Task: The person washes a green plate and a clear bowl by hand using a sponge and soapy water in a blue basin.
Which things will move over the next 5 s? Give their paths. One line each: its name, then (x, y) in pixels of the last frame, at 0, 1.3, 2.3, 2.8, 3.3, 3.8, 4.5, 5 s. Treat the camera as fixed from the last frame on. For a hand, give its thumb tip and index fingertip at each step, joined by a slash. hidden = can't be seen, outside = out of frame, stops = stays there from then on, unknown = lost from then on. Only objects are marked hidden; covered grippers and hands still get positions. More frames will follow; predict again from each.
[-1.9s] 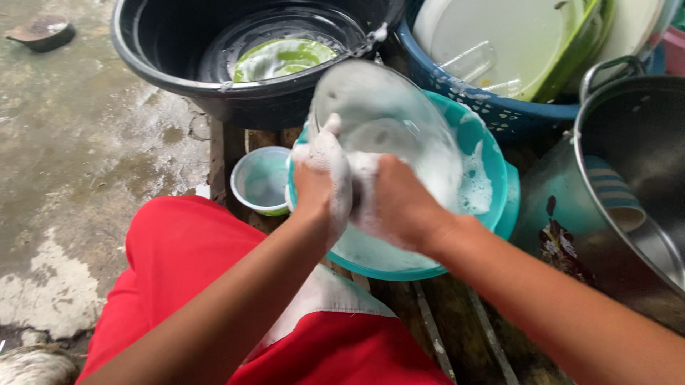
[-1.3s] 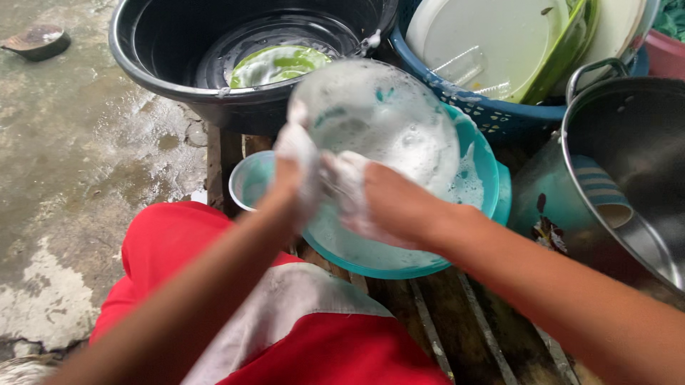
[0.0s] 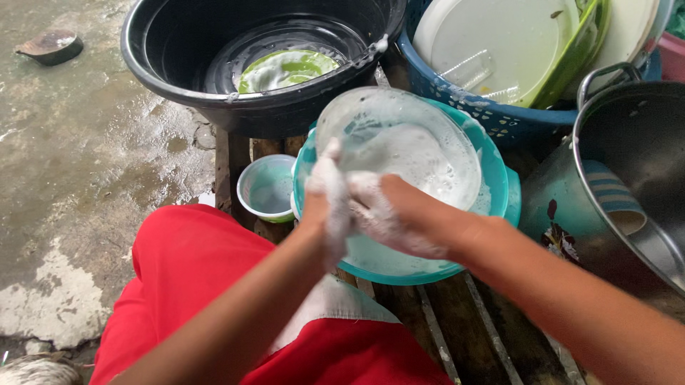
clear glass bowl: (398, 160) (411, 167) (370, 146) (424, 155) (414, 171) (403, 171) (423, 171) (415, 176)
green sponge: hidden (406, 157) (416, 230) (430, 78) (419, 92) hidden hidden hidden
left hand: (333, 140)/(341, 166) (317, 106)/(364, 147) (354, 82)/(375, 93) (394, 147)/(416, 131) (375, 121)/(389, 134) (391, 103)/(381, 122) (371, 100)/(368, 103) (383, 88)/(373, 151)
right hand: (347, 218)/(329, 198) (378, 150)/(367, 127) (444, 244)/(419, 215) (398, 76)/(398, 59) (410, 73)/(408, 69) (408, 117)/(401, 123) (435, 53)/(424, 90) (458, 100)/(441, 109)

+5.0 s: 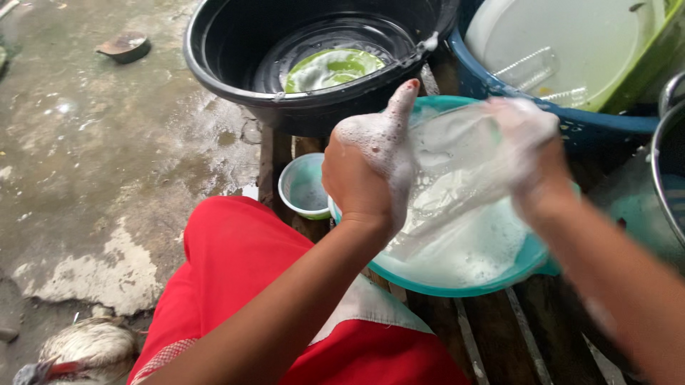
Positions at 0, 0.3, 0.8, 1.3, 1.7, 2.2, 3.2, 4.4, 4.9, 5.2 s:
clear glass bowl: (444, 176) (413, 168) (415, 173) (450, 174) (410, 176) (440, 166) (431, 150) (428, 181) (405, 172) (416, 162)
left hand: (409, 83)/(399, 150) (382, 66)/(388, 109) (383, 62)/(387, 122) (390, 79)/(398, 150) (369, 82)/(374, 105) (356, 88)/(370, 133) (325, 97)/(344, 145) (369, 81)/(377, 147) (367, 74)/(371, 124) (308, 86)/(318, 136)
right hand: (496, 94)/(476, 103) (443, 100)/(424, 94) (408, 111)/(400, 110) (428, 51)/(439, 74) (465, 72)/(450, 79) (479, 68)/(467, 100) (469, 53)/(462, 73) (389, 80)/(393, 85) (407, 90)/(409, 78) (473, 55)/(457, 69)

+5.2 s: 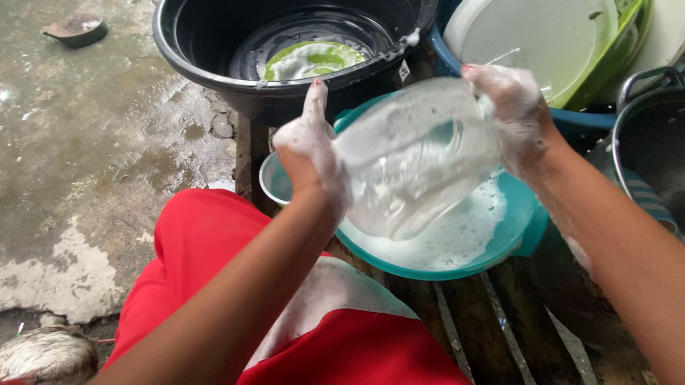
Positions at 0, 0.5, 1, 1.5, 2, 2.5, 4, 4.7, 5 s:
clear glass bowl: (417, 158) (440, 163) (426, 168) (441, 167) (436, 164) (445, 157) (423, 153) (414, 152) (409, 142)
green sponge: hidden (481, 86) (470, 110) hidden hidden hidden hidden hidden hidden
left hand: (315, 80)/(323, 129) (403, 64)/(390, 138) (395, 74)/(389, 138) (404, 83)/(402, 131) (401, 77)/(398, 122) (395, 72)/(392, 132) (372, 70)/(375, 123) (369, 60)/(366, 119) (346, 58)/(354, 111)
right hand: (474, 60)/(457, 73) (473, 56)/(454, 59) (459, 77)/(448, 93) (456, 80)/(449, 107) (462, 74)/(448, 88) (454, 47)/(438, 57) (478, 65)/(456, 70) (439, 44)/(421, 61) (449, 71)/(429, 69)

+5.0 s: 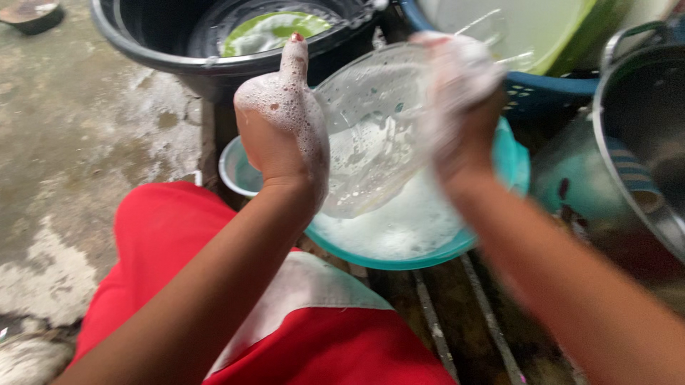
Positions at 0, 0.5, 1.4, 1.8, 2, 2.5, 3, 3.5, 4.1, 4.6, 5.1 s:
clear glass bowl: (377, 130) (398, 121) (400, 138) (406, 152) (391, 134) (388, 126) (404, 130) (402, 127) (411, 160) (397, 157) (407, 147)
green sponge: hidden hidden hidden hidden (458, 66) (483, 85) (460, 78) (490, 86) (443, 100) (447, 124) (451, 122)
left hand: (298, 36)/(315, 98) (283, 59)/(289, 50) (314, 59)/(324, 114) (337, 65)/(351, 127) (284, 64)/(320, 107) (282, 65)/(300, 71) (314, 45)/(330, 103) (304, 60)/(320, 66) (369, 55)/(361, 123) (334, 61)/(332, 110) (371, 69)/(359, 125)
right hand: (413, 46)/(393, 45) (485, 20)/(455, 26) (423, 53)/(418, 70) (376, 53)/(379, 53) (373, 57)/(373, 55) (462, 51)/(436, 58) (412, 66)/(406, 72) (465, 65)/(449, 81) (453, 37)/(435, 64) (474, 75)/(440, 90) (428, 55)/(420, 68)

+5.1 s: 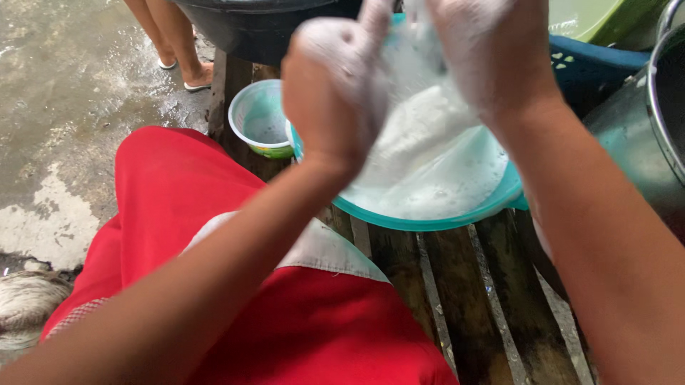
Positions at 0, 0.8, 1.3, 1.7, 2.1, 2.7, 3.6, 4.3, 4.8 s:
clear glass bowl: (417, 107) (412, 113) (426, 119) (430, 103) (409, 100) (395, 116) (381, 101) (392, 80) (386, 67)
green sponge: (469, 83) (476, 79) (519, 63) (512, 33) (464, 47) (405, 65) (394, 60) (486, 78) (509, 71)
left hand: (385, 3)/(367, 75) (344, 26)/(334, 80) (331, 20)/(335, 92) outside/(338, 91) (320, 2)/(325, 60) (319, 2)/(334, 40) outside/(342, 17) outside/(358, 1) outside
right hand: (452, 3)/(441, 22) (512, 36)/(483, 38) (532, 27)/(510, 52) outside/(432, 15) (441, 14)/(433, 37) (430, 28)/(414, 32) (363, 49)/(406, 20) (529, 30)/(497, 39) (525, 24)/(467, 40)

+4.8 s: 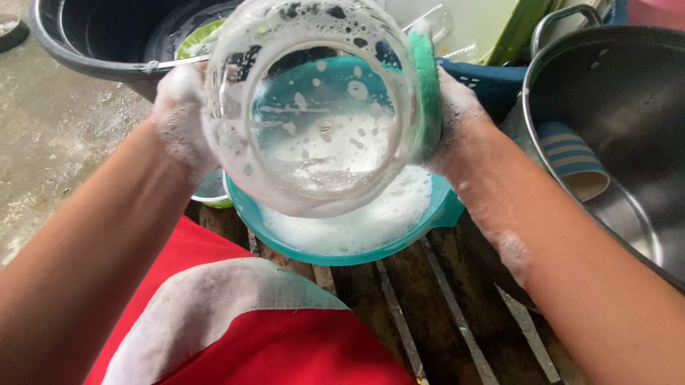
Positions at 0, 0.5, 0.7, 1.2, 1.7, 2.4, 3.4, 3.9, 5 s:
clear glass bowl: (312, 107) (319, 155) (316, 148) (326, 145) (345, 149) (321, 118) (300, 123) (333, 92) (370, 136)
green sponge: (424, 94) (452, 98) (412, 97) (295, 162) (305, 177) (352, 146) (276, 161) (424, 152) (385, 65)
left hand: (202, 42)/(254, 42) (242, 111)/(297, 100) (235, 134)/(263, 124) (237, 97)/(251, 110) (248, 103)/(284, 112) (220, 62)/(258, 83) (211, 31)/(268, 69) (209, 55)/(221, 23) (337, 128)/(351, 112)
right hand: (426, 54)/(383, 71) (506, 17)/(464, 39) (438, 3)/(433, 45) (313, 197)/(314, 169) (316, 198)/(309, 177) (381, 148)/(349, 142) (290, 214)/(248, 159) (387, 35)/(388, 16) (385, 68)/(371, 78)

